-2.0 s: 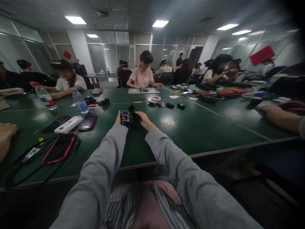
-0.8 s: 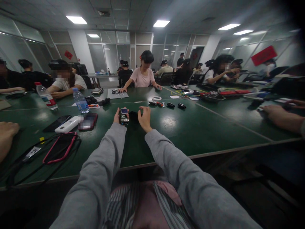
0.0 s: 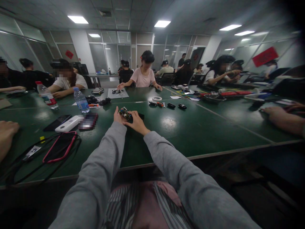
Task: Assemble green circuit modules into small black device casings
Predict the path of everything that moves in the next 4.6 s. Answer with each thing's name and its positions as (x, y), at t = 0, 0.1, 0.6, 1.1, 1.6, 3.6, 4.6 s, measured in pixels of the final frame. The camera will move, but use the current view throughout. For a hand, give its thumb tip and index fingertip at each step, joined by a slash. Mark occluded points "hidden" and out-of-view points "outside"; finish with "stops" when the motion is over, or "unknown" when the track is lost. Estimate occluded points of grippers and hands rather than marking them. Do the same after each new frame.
green circuit module: (125, 114) (126, 114) (131, 112) (131, 112) (135, 106) hidden (129, 117)
small black device casing: (141, 117) (141, 117) (141, 117) (141, 117) (141, 117) hidden (127, 121)
left hand: (117, 106)/(125, 108) (118, 106)/(125, 108) (123, 107)/(125, 106) (128, 109)/(126, 107) (118, 107)/(120, 107) (120, 109)/(123, 111) (124, 110)/(125, 111)
right hand: (125, 123)/(127, 112) (126, 122)/(128, 112) (136, 111)/(135, 110) (131, 114)/(132, 111) (133, 110)/(137, 103) unknown

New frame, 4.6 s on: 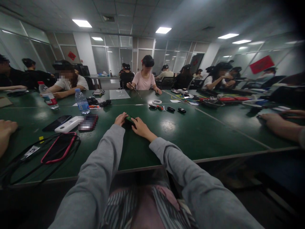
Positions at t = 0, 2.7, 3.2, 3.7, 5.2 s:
small black device casing: (129, 123) (142, 111) (139, 116) (137, 117) (135, 124)
right hand: (133, 126)/(131, 119) (140, 114)/(145, 109) (139, 116)/(143, 114) (140, 117)/(141, 117) (131, 121)/(130, 112)

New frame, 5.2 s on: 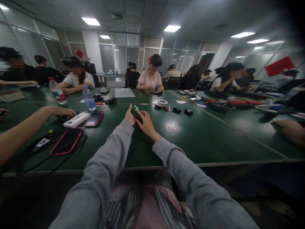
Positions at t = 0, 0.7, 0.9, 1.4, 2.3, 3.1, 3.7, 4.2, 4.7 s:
green circuit module: (136, 113) (143, 112) (141, 112) (144, 109) (142, 116) (218, 124) (192, 117) (134, 116) (135, 118)
small black device casing: (138, 120) (138, 120) (138, 120) (138, 120) (138, 120) (212, 126) (190, 119) (134, 121) (139, 122)
right hand: (137, 119)/(137, 110) (148, 110)/(147, 110) (146, 110)/(145, 111) (143, 114)/(145, 111) (141, 120)/(141, 112) (216, 122)/(220, 120) (192, 120)/(195, 115) (134, 122)/(135, 112) (140, 115)/(141, 115)

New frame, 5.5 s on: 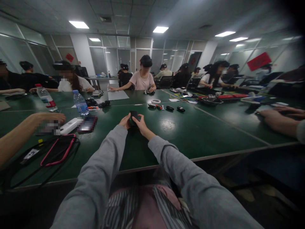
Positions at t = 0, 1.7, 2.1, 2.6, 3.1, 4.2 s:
green circuit module: (131, 120) (123, 119) (123, 118) (122, 117) (128, 115) (140, 110)
left hand: (131, 113)/(134, 114) (118, 112)/(126, 113) (116, 111)/(125, 110) (116, 110)/(124, 110) (121, 107)/(128, 108) (125, 105)/(130, 104)

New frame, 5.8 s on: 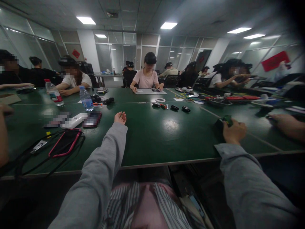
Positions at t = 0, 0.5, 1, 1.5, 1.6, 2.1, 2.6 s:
green circuit module: (227, 120) (217, 118) (208, 117) (137, 114) (132, 115) (136, 118) (136, 119)
small black device casing: (220, 125) (211, 121) (203, 118) (137, 119) (134, 120) (139, 122) (141, 122)
left hand: (122, 112)/(121, 112) (121, 113)/(121, 112) (122, 113)/(122, 113) (133, 112)/(131, 110) (134, 113)/(132, 111) (133, 112)/(132, 109) (135, 111)/(138, 112)

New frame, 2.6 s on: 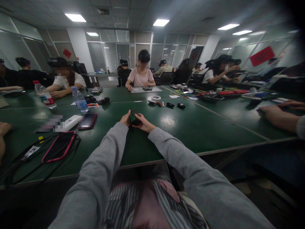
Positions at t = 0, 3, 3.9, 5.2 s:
green circuit module: (132, 118) (125, 116) (124, 114) (131, 113)
small black device casing: (136, 121) (137, 112) (133, 116) (133, 119)
left hand: (131, 110)/(134, 111) (120, 108)/(129, 109) (118, 106)/(127, 106) (127, 103)/(126, 103)
right hand: (135, 115)/(137, 114) (140, 112)/(139, 112) (137, 115)/(136, 119) (131, 120)/(131, 107)

